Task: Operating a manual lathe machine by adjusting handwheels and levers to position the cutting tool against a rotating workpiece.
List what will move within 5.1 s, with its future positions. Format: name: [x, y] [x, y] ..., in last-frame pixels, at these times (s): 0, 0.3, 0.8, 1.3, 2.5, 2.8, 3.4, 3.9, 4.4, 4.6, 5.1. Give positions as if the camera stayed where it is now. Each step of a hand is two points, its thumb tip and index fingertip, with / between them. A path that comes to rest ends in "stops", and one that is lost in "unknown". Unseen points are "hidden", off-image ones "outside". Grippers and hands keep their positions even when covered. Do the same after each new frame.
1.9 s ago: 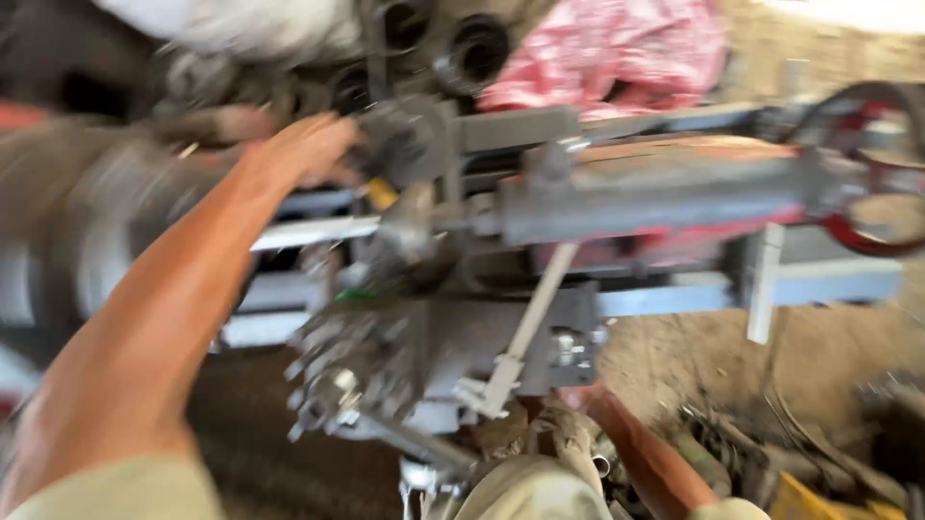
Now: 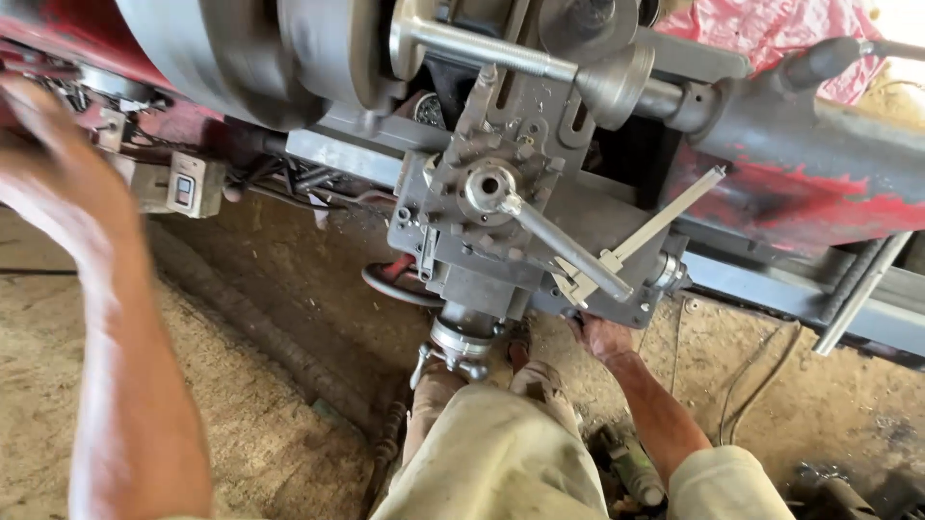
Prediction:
chrome ball-crank cross-slide handle: [451, 361] [451, 361] [452, 357] [449, 351] [438, 355] [436, 355] [433, 353] [428, 350] [429, 358] [426, 353] [422, 350]
feed lever with black ball knob: [569, 313] [569, 315] [568, 305] [566, 300] [556, 305] [553, 307] [549, 307] [543, 300] stops
left hand: [89, 112]/[52, 102] [401, 331]/[353, 312] [472, 381]/[414, 341] [481, 374]/[413, 340] [477, 373]/[407, 337] [477, 377]/[401, 340] [470, 375]/[395, 337] [470, 372]/[390, 335] [464, 375]/[386, 339] stops
right hand: [567, 320]/[581, 315] [563, 324]/[578, 321] [562, 312]/[577, 310] [567, 314]/[583, 315] [552, 315]/[564, 314] [551, 316]/[564, 313] [546, 314]/[560, 313] [547, 312]/[560, 311] [543, 311]/[559, 311] stops

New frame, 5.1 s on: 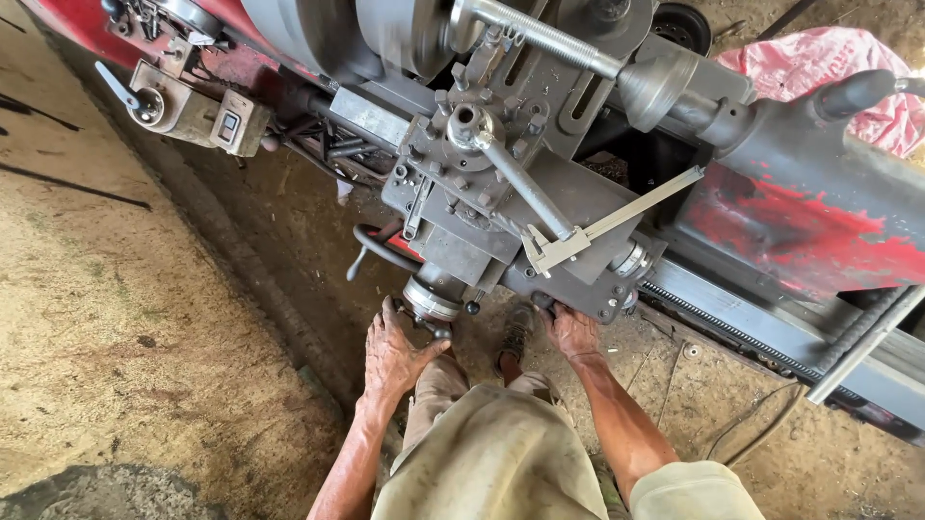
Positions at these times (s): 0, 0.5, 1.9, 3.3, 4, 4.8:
feed lever with black ball knob: [542, 300] [540, 299] [539, 295] [556, 322] stops
left hand: [454, 343]/[388, 297] [447, 348]/[387, 296] [438, 339]/[428, 335] [254, 335]/[260, 339] [17, 218]/[78, 234] outside
right hand: [537, 307]/[552, 311] [534, 309]/[549, 313] [533, 315]/[550, 319] [484, 382]/[481, 389] [497, 430]/[487, 413] [485, 393]/[491, 398]

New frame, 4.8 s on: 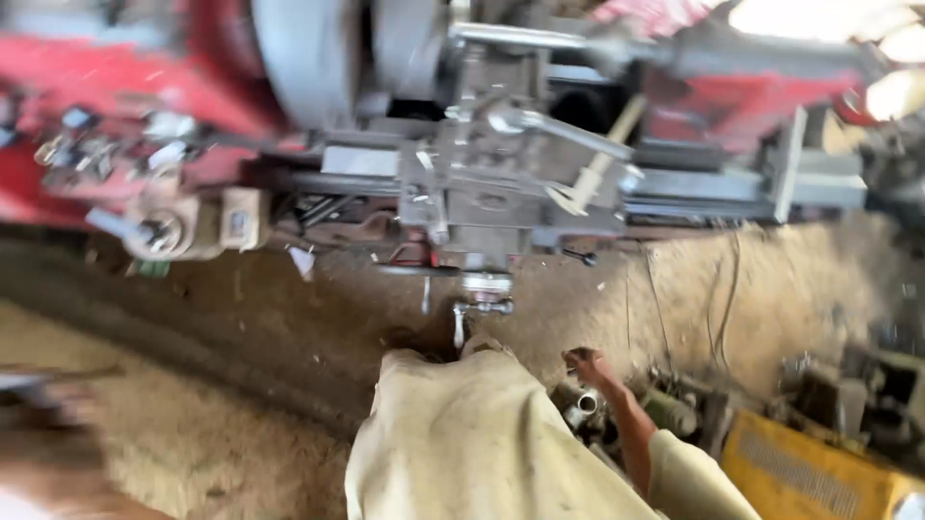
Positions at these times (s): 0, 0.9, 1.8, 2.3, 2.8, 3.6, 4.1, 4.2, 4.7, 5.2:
chrome ball-crank cross-slide handle: [483, 306] [483, 306] [483, 306] [483, 306] [483, 306] [483, 306] [483, 306] [483, 306] [483, 306] [540, 316]
red-spoked carriage handwheel: [418, 267] [418, 267] [418, 267] [418, 267] [420, 278] [423, 291] [421, 296] [417, 293] [449, 281] [454, 284]
left hand: [96, 394]/[94, 404] [370, 359]/[376, 373] [440, 405]/[443, 420] [416, 324]/[410, 345] [444, 303]/[450, 321] [453, 297]/[452, 297] [447, 297]/[451, 294] [422, 295]/[424, 295] [468, 284]/[453, 272] [455, 278]/[455, 279]
right hand: [563, 357]/[566, 361] [903, 241]/outside outside/[907, 139] unknown

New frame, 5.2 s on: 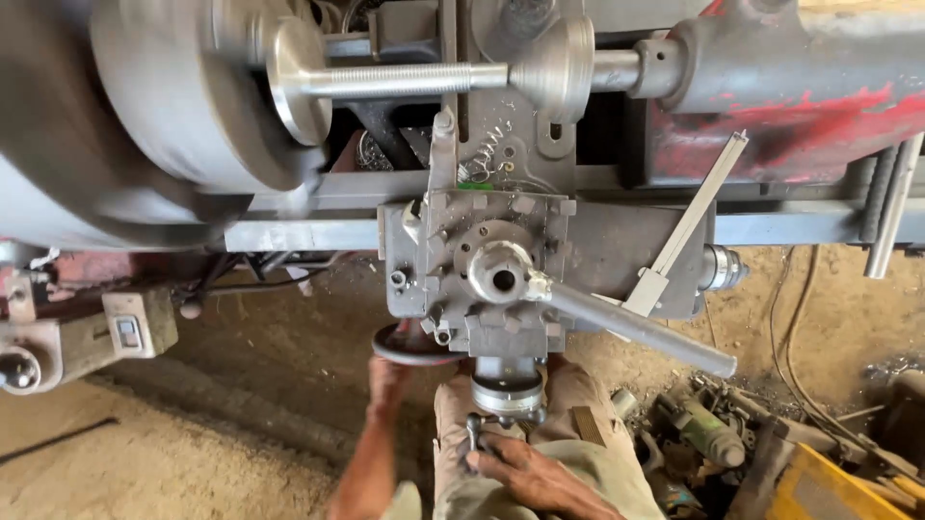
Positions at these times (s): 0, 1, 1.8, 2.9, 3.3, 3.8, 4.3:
chrome ball-crank cross-slide handle: [504, 419] [522, 428] [519, 434] [520, 415] stops
red-spoked carriage handwheel: [418, 344] [433, 347] [422, 346] [440, 343] [438, 352] stops
feed lever with black ball knob: [602, 353] [602, 353] [602, 353] [602, 353] [602, 353] [602, 353] [670, 342]
silver compound-slide dial: [721, 267] [721, 267] [721, 267] [728, 247] [713, 238] [742, 262] [742, 262]
left hand: [416, 339]/[418, 338] [383, 375]/[402, 368] [415, 355]/[397, 335] [398, 334]/[401, 350] [400, 419]/[402, 429] [444, 418]/[442, 421] [522, 439]/[481, 439]
right hand: [469, 455]/[470, 452] [508, 437]/[509, 442] [526, 427]/[518, 409] [717, 288]/[737, 230] [711, 261]/[728, 242] [728, 294]/[758, 239] [652, 357]/[658, 344]

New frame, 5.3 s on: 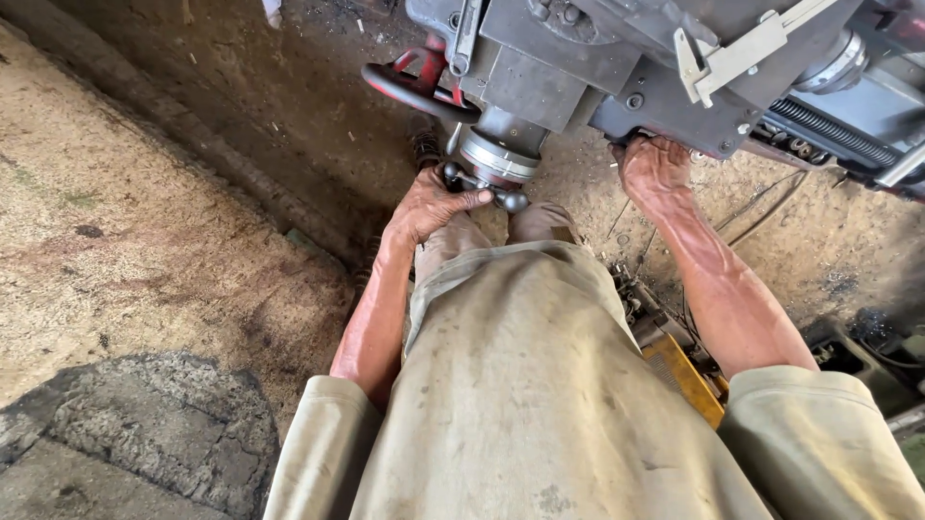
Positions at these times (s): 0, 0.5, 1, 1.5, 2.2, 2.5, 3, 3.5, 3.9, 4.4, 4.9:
chrome ball-crank cross-slide handle: [481, 188] [481, 183] [482, 184] [483, 185] [471, 189] [471, 183] [466, 185] [457, 192] [470, 189] stops
feed lever with black ball knob: [622, 137] [625, 136] [624, 135] [625, 135] [604, 138] [620, 135] [621, 139] [628, 155] [618, 152] stops
left hand: [497, 194]/[473, 183] [493, 194]/[464, 185] [500, 193]/[471, 183] [501, 196]/[474, 182] [493, 195]/[463, 184] [495, 197]/[464, 182] [492, 199]/[460, 180] [483, 203]/[448, 188] stops
right hand: [616, 155]/[639, 160] [619, 161]/[637, 167] [616, 162]/[630, 167] [616, 149]/[631, 155] [666, 153]/[674, 160] [681, 156]/[678, 162] [653, 181]/[652, 149] [619, 172]/[615, 137] [613, 152]/[625, 146] [603, 153]/[620, 144] [600, 152]/[616, 139]

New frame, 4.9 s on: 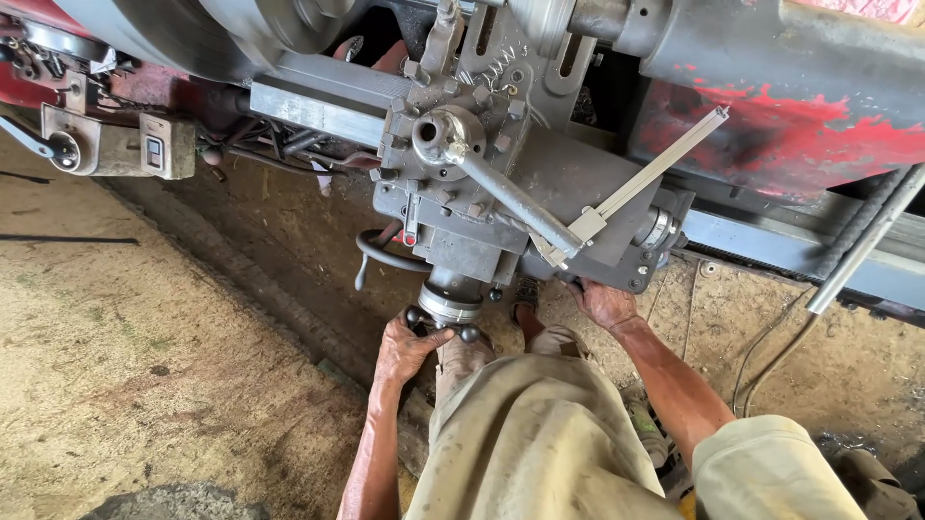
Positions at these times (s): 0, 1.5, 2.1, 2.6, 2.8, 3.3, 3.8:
chrome ball-crank cross-slide handle: [441, 325] [431, 321] [427, 321] [425, 320] [423, 321] stops
feed lever with black ball knob: [575, 282] [565, 280] [560, 277] [558, 278] stops
left hand: [455, 335]/[430, 325] [449, 328]/[420, 319] [445, 319]/[406, 315] [444, 322]/[403, 316] [443, 321]/[403, 316] [439, 319]/[400, 314] [436, 319]/[397, 312]
right hand: [564, 286]/[578, 274] [554, 281]/[565, 272] [551, 282]/[564, 276] [546, 280]/[558, 270] stops

